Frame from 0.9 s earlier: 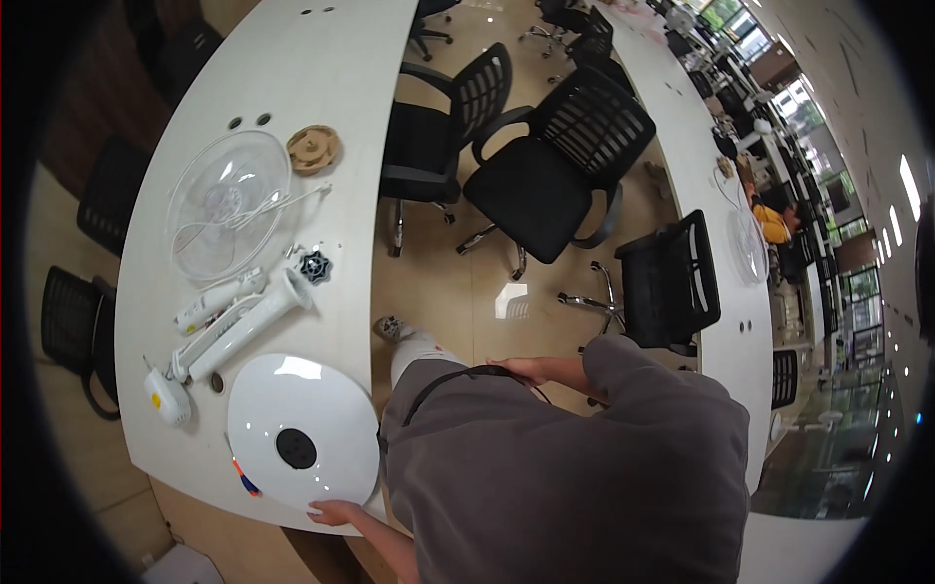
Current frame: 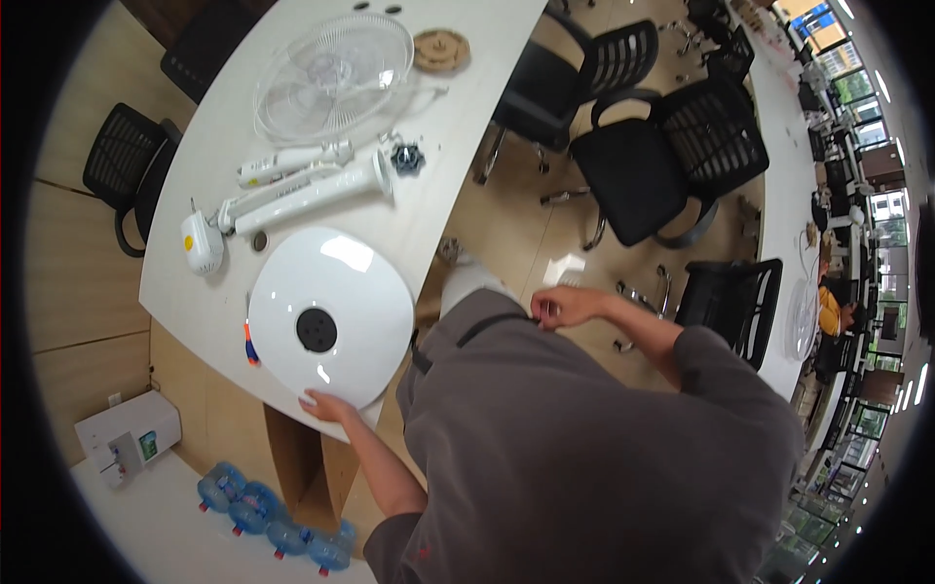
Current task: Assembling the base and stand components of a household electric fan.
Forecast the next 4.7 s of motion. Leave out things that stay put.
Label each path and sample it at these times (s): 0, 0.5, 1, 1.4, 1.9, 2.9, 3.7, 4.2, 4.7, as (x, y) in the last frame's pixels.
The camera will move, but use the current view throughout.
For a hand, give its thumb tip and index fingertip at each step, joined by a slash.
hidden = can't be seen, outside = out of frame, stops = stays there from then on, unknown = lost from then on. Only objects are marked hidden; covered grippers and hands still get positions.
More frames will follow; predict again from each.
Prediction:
left hand: (305, 391)/(300, 398) (307, 391)/(302, 396) (307, 392)/(302, 397) (308, 391)/(303, 397) (312, 386)/(307, 395) (312, 385)/(306, 391) (311, 386)/(306, 393) (311, 387)/(306, 393) (344, 437)/(344, 430)
right hand: (542, 328)/(540, 318) (544, 325)/(542, 314) (538, 325)/(530, 314) (535, 320)/(527, 307) (519, 297)/(520, 297) (370, 257)/(379, 231) (363, 248)/(374, 234) (368, 250)/(375, 236) (462, 265)/(463, 258)

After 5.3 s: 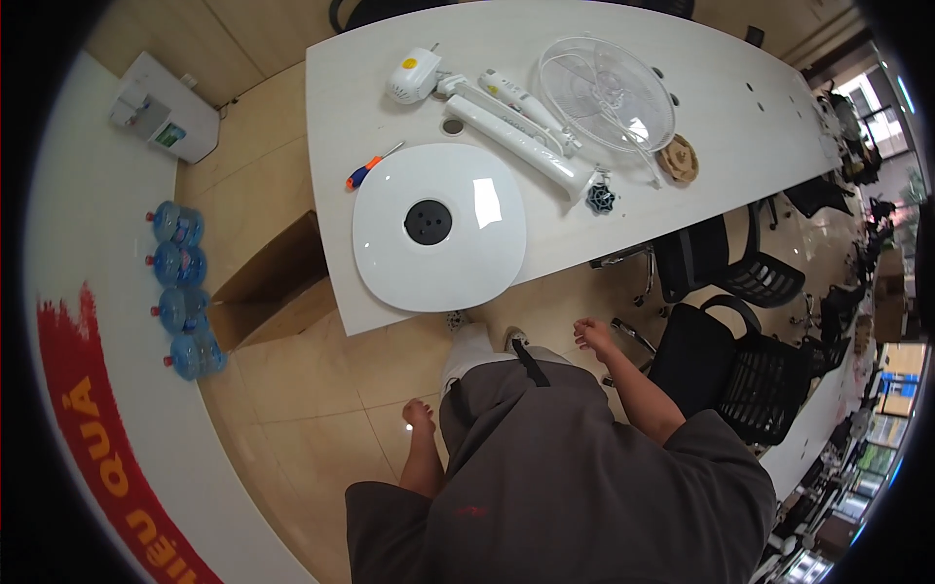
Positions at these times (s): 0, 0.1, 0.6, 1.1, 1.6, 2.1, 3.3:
white fan stand pole: (519, 143) (519, 143) (519, 143) (511, 137) (516, 157) (526, 162) (526, 162)
white fan control panel cover: (522, 102) (522, 102) (522, 102) (522, 102) (522, 102) (522, 102) (509, 117)
left hand: (414, 395)/(420, 397) (432, 396)/(435, 398) (413, 418)/(419, 421) (366, 385)/(371, 387) (406, 401)/(411, 405) (405, 390)/(408, 393) (465, 140)/(465, 144)
right hand: (574, 326)/(575, 328) (564, 311)/(564, 312) (514, 257)/(527, 244) (546, 188)/(559, 159) (560, 208)/(567, 179) (491, 122)/(498, 104) (491, 109)/(497, 95)

